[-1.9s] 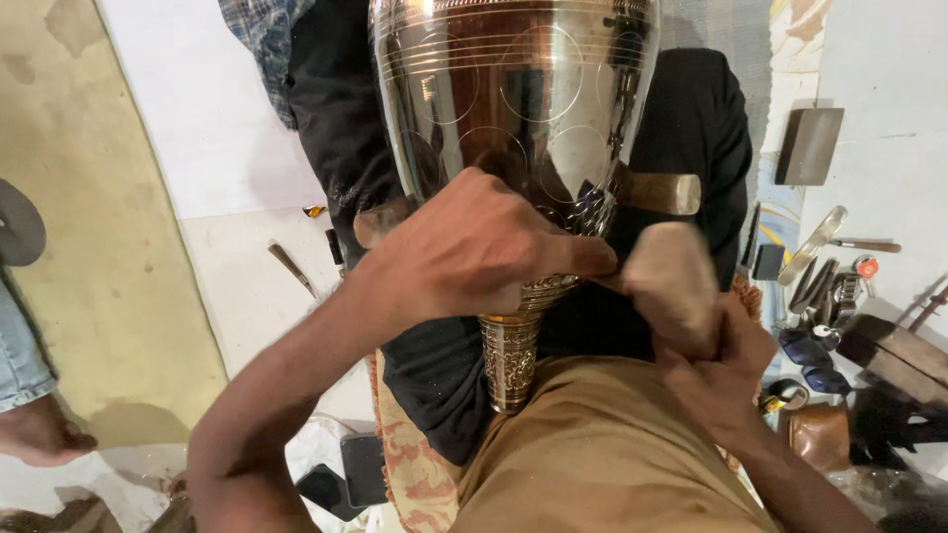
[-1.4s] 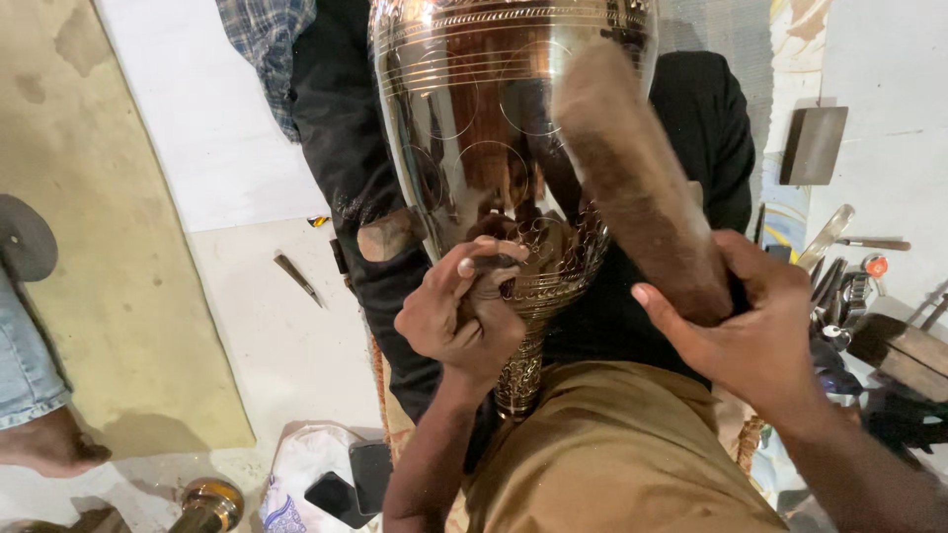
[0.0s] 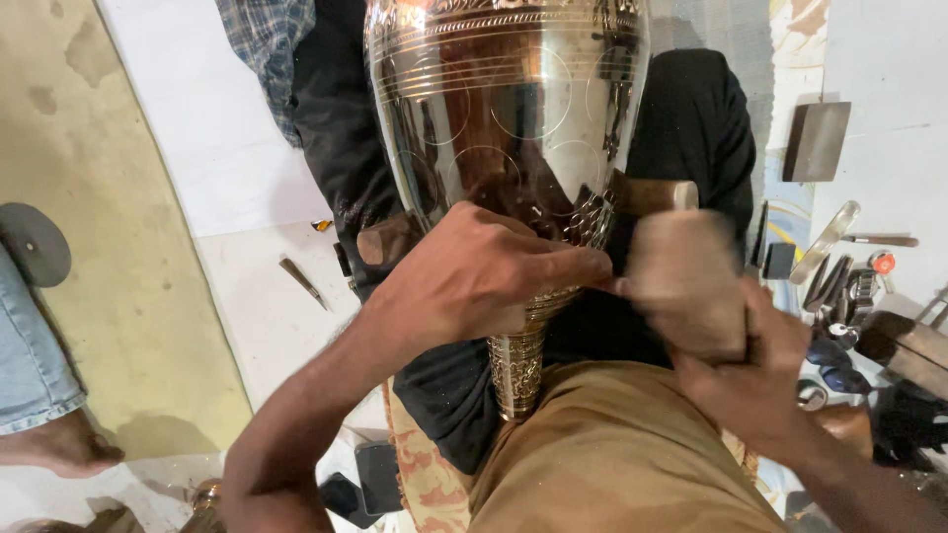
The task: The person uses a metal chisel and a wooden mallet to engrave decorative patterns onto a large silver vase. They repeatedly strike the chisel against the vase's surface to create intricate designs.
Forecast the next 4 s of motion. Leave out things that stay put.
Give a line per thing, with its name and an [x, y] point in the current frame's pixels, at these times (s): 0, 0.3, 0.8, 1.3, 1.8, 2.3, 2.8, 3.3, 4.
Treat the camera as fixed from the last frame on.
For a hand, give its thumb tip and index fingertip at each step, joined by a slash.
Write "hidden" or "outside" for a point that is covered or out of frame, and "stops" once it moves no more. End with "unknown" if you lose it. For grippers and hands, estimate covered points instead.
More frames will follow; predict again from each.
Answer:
wooden mallet stick: [693, 292] [658, 315] [699, 311] [716, 341] [865, 268] [615, 246] [511, 308] [542, 268] [714, 305]
metal engraving chisel: [598, 281] [604, 283] [614, 287] [608, 297] [559, 269] [510, 283] hidden hidden [599, 287]
left hand: [536, 269]/[601, 266] [522, 269]/[535, 282] [540, 245]/[637, 266] [547, 252]/[633, 273] [507, 291]/[559, 247] [484, 271]/[491, 253] [543, 284]/[537, 257] [505, 294]/[521, 267] [526, 298]/[599, 268]
right hand: [671, 330]/[706, 297] [647, 350]/[675, 340] [643, 332]/[656, 331] [645, 325]/[658, 327] [713, 300]/[737, 295] [675, 329]/[685, 288] [696, 326]/[641, 238] [738, 308]/[709, 254] [690, 331]/[711, 286]

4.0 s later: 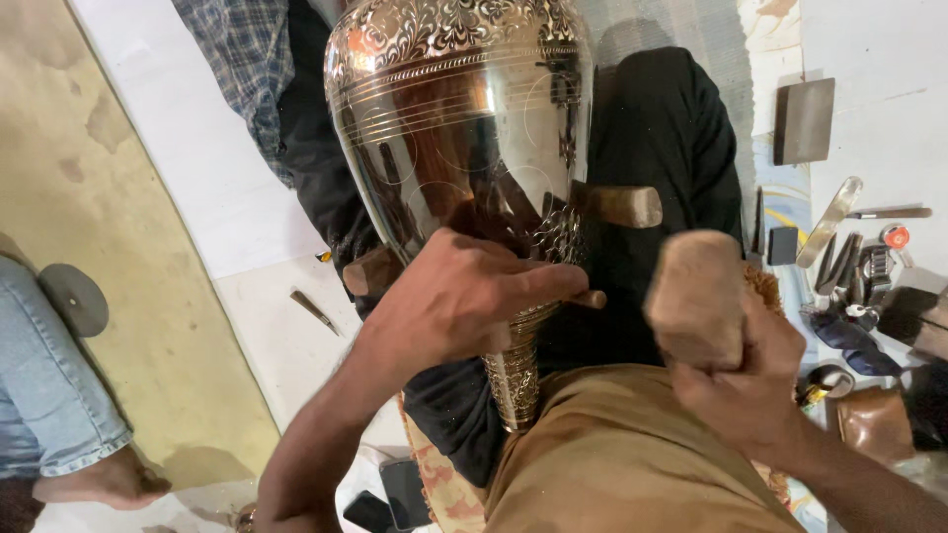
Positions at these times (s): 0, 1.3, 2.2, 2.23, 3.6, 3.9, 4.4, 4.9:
wooden mallet stick: [699, 303] [641, 290] [455, 285] [441, 299] [678, 215] [598, 282] [620, 269] [681, 271]
metal engraving chisel: [575, 296] [551, 281] hidden hidden [537, 267] [544, 266] [554, 264] [564, 264]
left hand: [505, 312]/[571, 278] [520, 274]/[568, 262] [476, 287]/[467, 289] [481, 287]/[472, 287] [493, 318]/[525, 259] [510, 314]/[539, 273] [508, 263]/[540, 257] [512, 260]/[573, 245]
right hand: [677, 331]/[694, 284] [653, 337]/[663, 311] [667, 306]/[619, 228] [665, 312]/[611, 230] [684, 323]/[692, 280] [668, 343]/[678, 300] [620, 345]/[639, 328] [643, 319]/[662, 312]

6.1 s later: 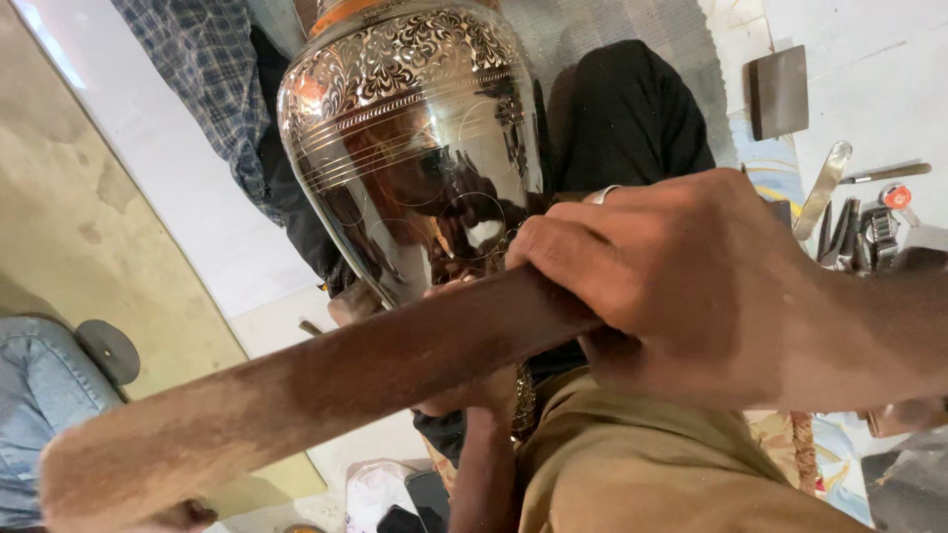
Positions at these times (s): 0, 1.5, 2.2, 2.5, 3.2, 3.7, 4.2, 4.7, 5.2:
wooden mallet stick: [355, 382] [525, 229] [615, 269] [603, 270] [592, 242] [503, 276] [391, 320] [370, 370] [467, 281]
metal engraving chisel: hidden hidden [513, 260] [535, 276] hidden hidden hidden hidden hidden
left hand: [483, 301]/[462, 287] [471, 319]/[483, 286] [449, 287]/[508, 238] [462, 263]/[545, 247] [455, 300]/[494, 253] [453, 290]/[448, 303] [463, 299]/[448, 299] [455, 315]/[443, 283] [453, 298]/[462, 291]
right hand: [604, 331]/[545, 256] [644, 299]/[644, 251] [622, 343]/[639, 327] [620, 342]/[638, 325] [675, 304]/[675, 258] [676, 298]/[635, 215] [605, 301]/[525, 214] [591, 322]/[516, 241] [652, 287]/[611, 218]

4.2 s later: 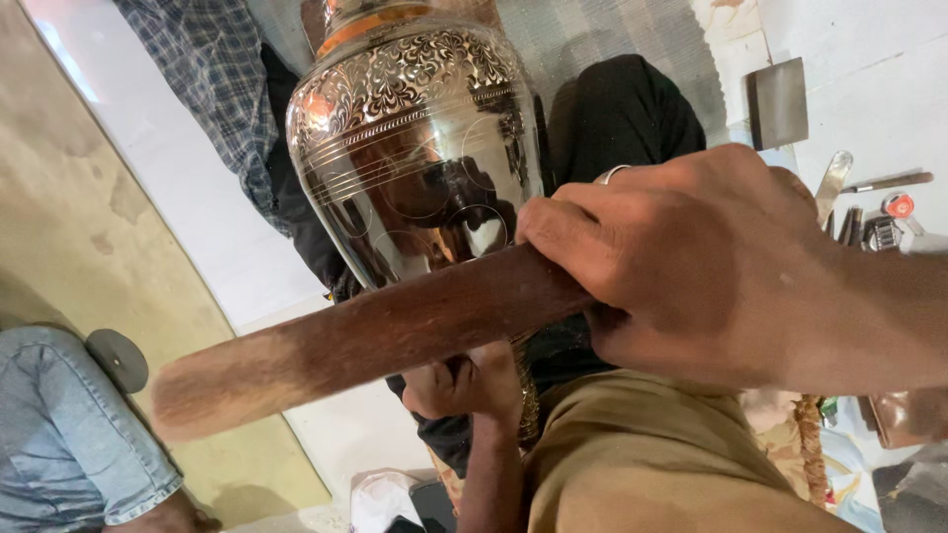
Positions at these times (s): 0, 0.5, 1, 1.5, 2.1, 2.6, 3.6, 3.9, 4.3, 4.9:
wooden mallet stick: [400, 329] [381, 377] [474, 290] [626, 242] [608, 259] [437, 268] [560, 259] [650, 243] [613, 196] [470, 275]
left hand: [470, 307]/[456, 308] [462, 323]/[451, 292] [461, 307]/[469, 300] [458, 289]/[512, 239] [467, 300]/[506, 273] [446, 316]/[435, 282] [481, 315]/[502, 281] [463, 281]/[489, 241] [465, 320]/[494, 259] [462, 329]/[459, 295]
right hand: [611, 309]/[531, 223] [597, 329]/[522, 250] [658, 294]/[616, 227] [621, 327]/[629, 293] [699, 320]/[694, 281] [672, 278]/[661, 219] [687, 299]/[672, 245] [647, 329]/[659, 289] [679, 295]/[680, 249] [663, 278]/[616, 217]

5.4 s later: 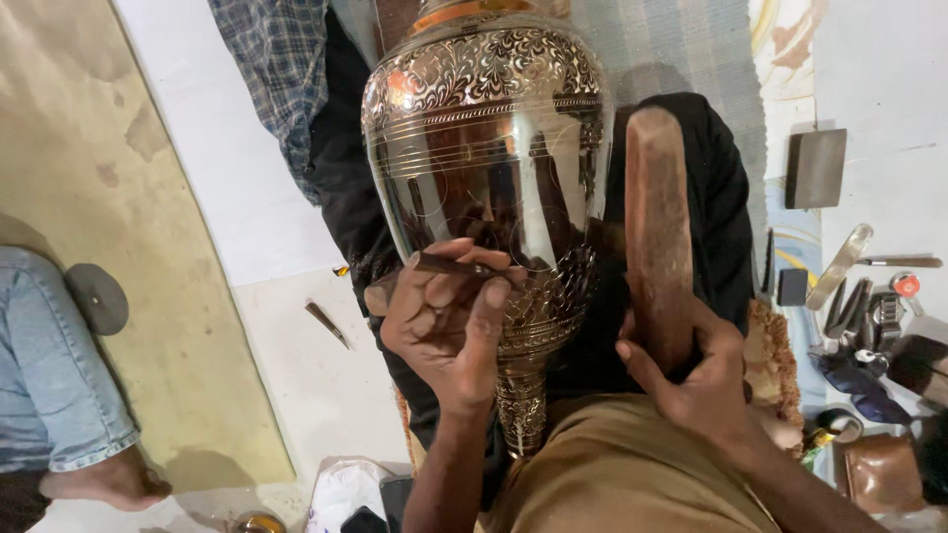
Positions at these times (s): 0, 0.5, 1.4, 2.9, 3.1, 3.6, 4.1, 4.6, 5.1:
wooden mallet stick: [661, 244] [633, 282] [474, 315] [613, 213] [556, 227] [518, 234] [610, 236] [666, 300] [588, 247]
metal engraving chisel: [462, 268] [476, 264] hidden hidden hidden hidden [532, 256] hidden hidden
left hand: [497, 279]/[467, 240] [497, 271]/[481, 246] [478, 302]/[484, 264] [495, 280]/[521, 232] [490, 301]/[501, 269] [475, 302]/[452, 263] [503, 283]/[538, 231] [515, 259]/[586, 240] [480, 287]/[494, 255]
right hand: [621, 345]/[635, 325] [648, 339]/[664, 271] [687, 349]/[582, 297] [712, 305]/[692, 213] [711, 308]/[660, 217] [706, 292]/[639, 194] [694, 321]/[675, 218] [702, 356]/[741, 289] [719, 300]/[646, 214]

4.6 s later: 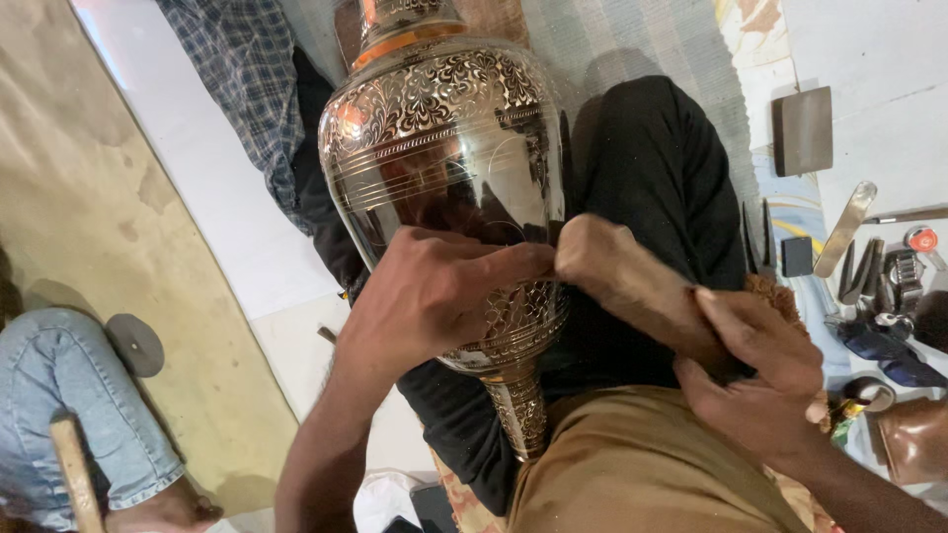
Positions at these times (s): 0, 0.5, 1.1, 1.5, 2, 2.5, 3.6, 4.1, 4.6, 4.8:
wooden mallet stick: [649, 296] [549, 258] [502, 287] [583, 246] [736, 294] [642, 221] [419, 254] [485, 236] [651, 206] [683, 229]
metal engraving chisel: hidden hidden hidden hidden [567, 268] [515, 247] [451, 294] [466, 273] [485, 247] [531, 232]
left hand: [485, 274]/[549, 250] [457, 304]/[466, 272] [477, 307]/[468, 325] [483, 294]/[501, 258] [480, 264]/[580, 236] [483, 282]/[518, 244] [449, 298]/[422, 266] [464, 274]/[462, 259] [456, 276]/[485, 224] [471, 257]/[536, 210]
right hand: [693, 349]/[720, 279] [688, 297]/[596, 223] [663, 304]/[508, 265] [700, 302]/[661, 206] [694, 361]/[724, 299] [712, 303]/[706, 205] [546, 304]/[416, 214] [649, 262]/[502, 179] [671, 301]/[681, 211] [692, 317]/[709, 229]

